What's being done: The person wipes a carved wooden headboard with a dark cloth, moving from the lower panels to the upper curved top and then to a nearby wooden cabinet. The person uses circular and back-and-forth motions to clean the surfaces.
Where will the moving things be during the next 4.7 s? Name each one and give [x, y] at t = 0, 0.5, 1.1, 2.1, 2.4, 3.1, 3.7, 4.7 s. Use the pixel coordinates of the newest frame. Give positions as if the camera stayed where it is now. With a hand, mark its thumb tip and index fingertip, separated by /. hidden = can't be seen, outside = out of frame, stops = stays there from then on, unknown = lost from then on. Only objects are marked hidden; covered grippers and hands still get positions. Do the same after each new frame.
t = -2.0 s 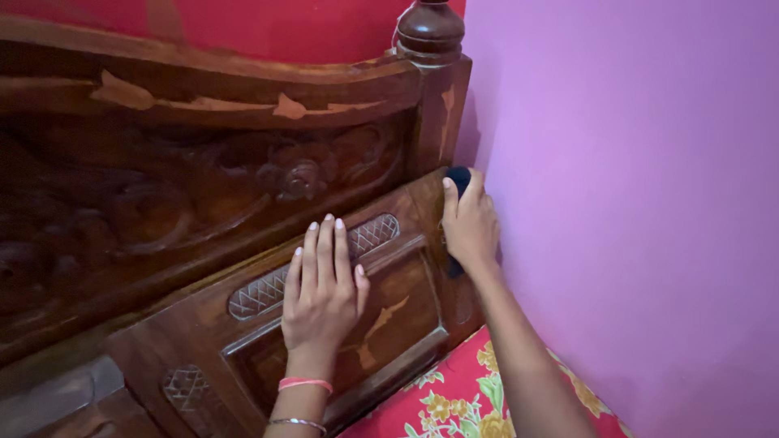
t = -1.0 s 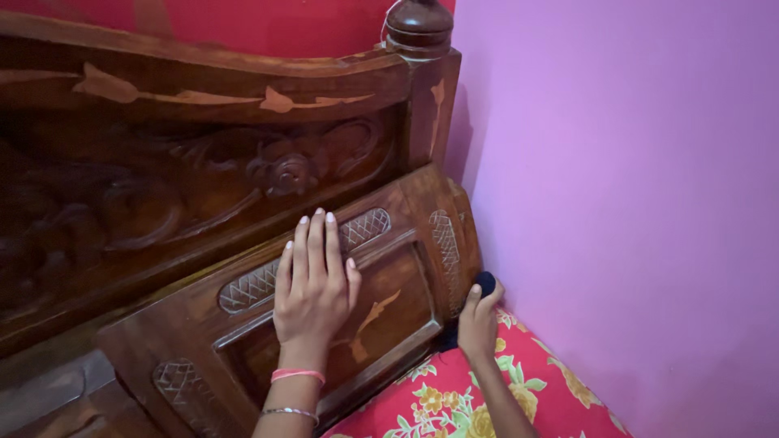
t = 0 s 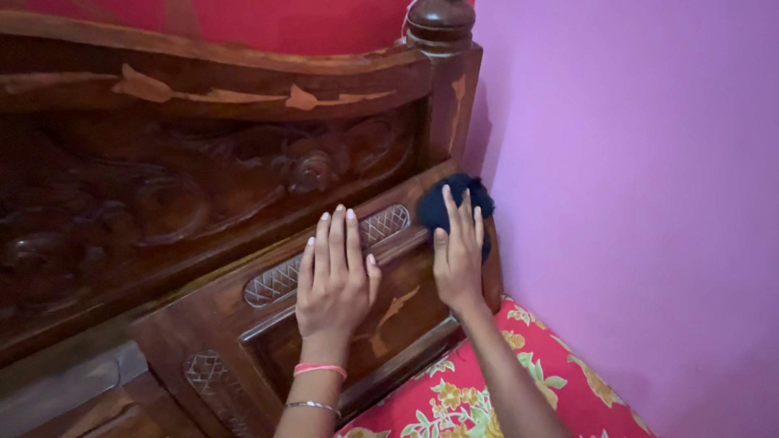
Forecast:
dark navy cloth: [453, 204] [493, 298] [394, 288] [376, 285] [363, 300] [133, 335] [267, 350] [272, 407]
left hand: [365, 254]/[345, 210] [367, 256]/[347, 212] [361, 287]/[348, 232] [181, 329]/[163, 275] [65, 386]/[3, 348] [72, 421]/[4, 388] [84, 424]/[28, 383] [92, 429]/[33, 393]
right hand: [438, 227]/[447, 191] [475, 307]/[502, 285] [358, 314]/[387, 272] [369, 313]/[378, 275] [353, 321]/[364, 289] [137, 331]/[129, 289] [275, 373]/[265, 346] [279, 436]/[265, 413]

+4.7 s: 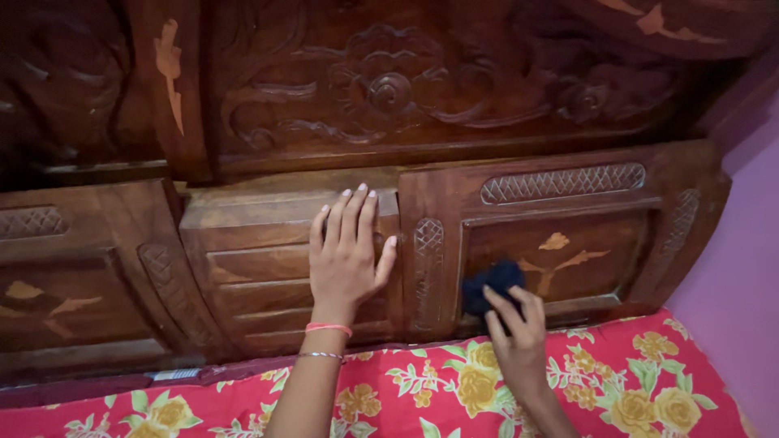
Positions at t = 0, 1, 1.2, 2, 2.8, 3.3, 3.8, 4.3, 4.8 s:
dark navy cloth: [493, 288] [422, 312] [422, 322] [420, 292] [408, 198] [423, 263] [418, 332] [413, 213] [415, 339]
left hand: [391, 238]/[370, 194] [380, 241]/[369, 201] [386, 264]/[367, 223] [384, 300]/[360, 261] [380, 297]/[367, 259] [377, 298]/[363, 259] [375, 308]/[363, 269] [373, 304]/[361, 266] [374, 316]/[363, 276]
right hand: [490, 314]/[489, 290] [421, 327]/[416, 302] [427, 340]/[420, 311] [418, 306]/[406, 279] [420, 188]/[411, 151] [422, 277]/[419, 251] [430, 340]/[420, 315] [425, 221]/[415, 196] [434, 370]/[411, 343]

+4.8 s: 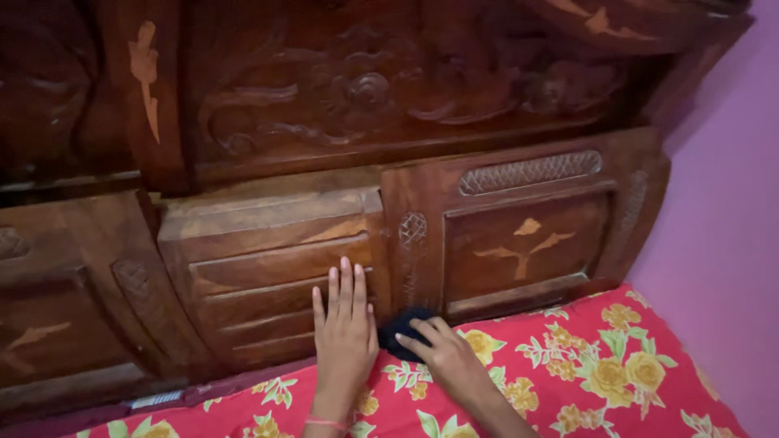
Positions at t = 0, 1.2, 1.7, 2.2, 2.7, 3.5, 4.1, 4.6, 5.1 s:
dark navy cloth: [407, 331] [475, 284] [486, 230] [577, 216] [546, 214] [557, 215] [471, 248] [545, 250] [524, 243]
left hand: [367, 308]/[355, 268] [415, 322]/[411, 282] [419, 318]/[413, 280] [422, 315]/[407, 279] [422, 314]/[406, 280] [424, 315]/[405, 280] [421, 320]/[404, 283] [394, 302]/[362, 265] [387, 305]/[350, 276]
right hand: [426, 359]/[403, 335] [475, 314]/[470, 294] [489, 250]/[479, 222] [586, 228]/[588, 197] [521, 225]/[534, 209] [558, 224]/[578, 199] [479, 278]/[468, 249] [549, 252]/[557, 227] [518, 254]/[531, 223]

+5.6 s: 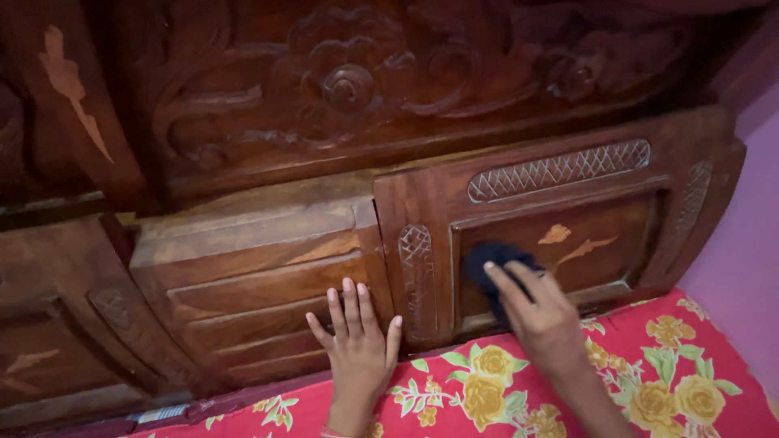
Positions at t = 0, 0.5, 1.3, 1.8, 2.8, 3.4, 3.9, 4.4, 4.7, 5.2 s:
dark navy cloth: [497, 270] [613, 248] [529, 262] [584, 254] [606, 255] [569, 303] [480, 332] [607, 311] [557, 243] [500, 293]
left hand: [397, 319]/[359, 286] [398, 315]/[363, 282] [397, 318]/[362, 284] [412, 296]/[377, 260] [422, 321]/[395, 281] stops
right hand: [504, 294]/[493, 265] [624, 249]/[634, 222] [537, 277]/[536, 244] [584, 258]/[594, 227] [621, 259]/[629, 229] [569, 310]/[576, 300] [478, 332]/[481, 314] [623, 283]/[627, 271] [556, 254]/[567, 215] [484, 314]/[484, 299]

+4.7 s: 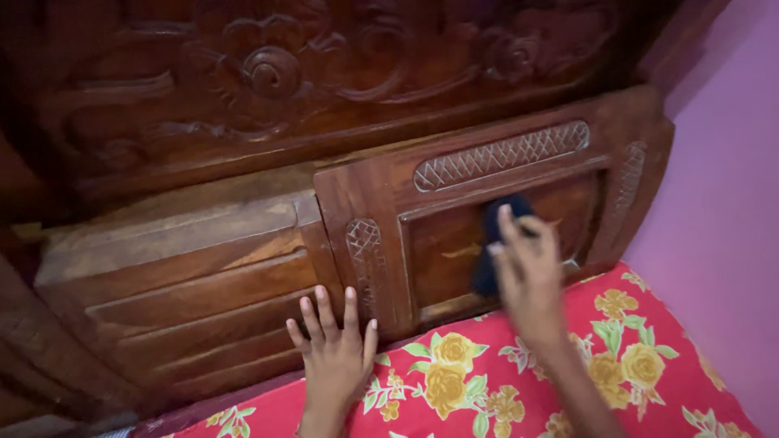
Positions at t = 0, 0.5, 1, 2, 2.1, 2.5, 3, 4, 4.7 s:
dark navy cloth: [499, 237] [450, 291] [494, 243] [555, 270] [566, 263] [459, 246] [569, 236] [556, 249] [439, 246]
right hand: [499, 248]/[505, 209] [436, 315]/[434, 299] [503, 240]/[483, 209] [564, 264]/[581, 241] [578, 253]/[594, 233] [455, 275]/[457, 239] [577, 236]/[585, 196] [564, 247]/[571, 217] [438, 278]/[430, 237]

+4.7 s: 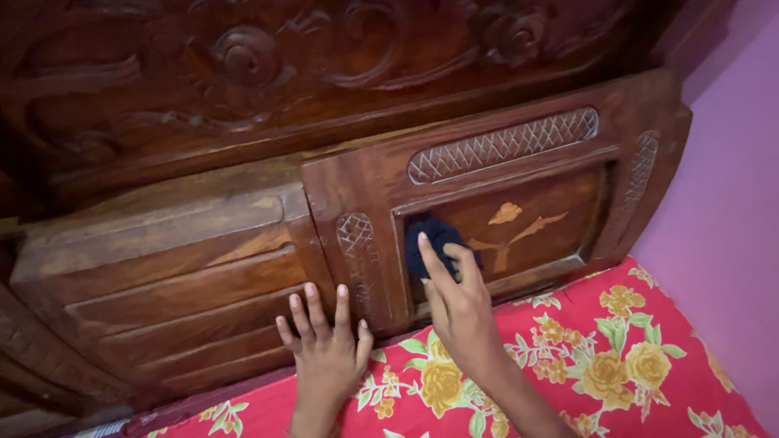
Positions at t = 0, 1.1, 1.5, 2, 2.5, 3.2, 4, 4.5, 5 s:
dark navy cloth: [433, 247] [391, 267] [405, 327] [374, 240] [417, 246] [572, 192] [392, 217] [579, 180] [573, 174]
left hand: [363, 324]/[340, 289] [357, 327]/[339, 290] [349, 332]/[337, 292] [350, 332]/[336, 293] [354, 329]/[341, 291] [356, 325]/[342, 287] [354, 320]/[336, 283] stops
right hand: [432, 282]/[425, 238] [381, 288]/[386, 255] [392, 347]/[397, 319] [396, 264]/[364, 224] [450, 247]/[424, 214] [605, 183]/[593, 167] [417, 224]/[397, 207] [604, 162]/[590, 157] [609, 172]/[597, 150]

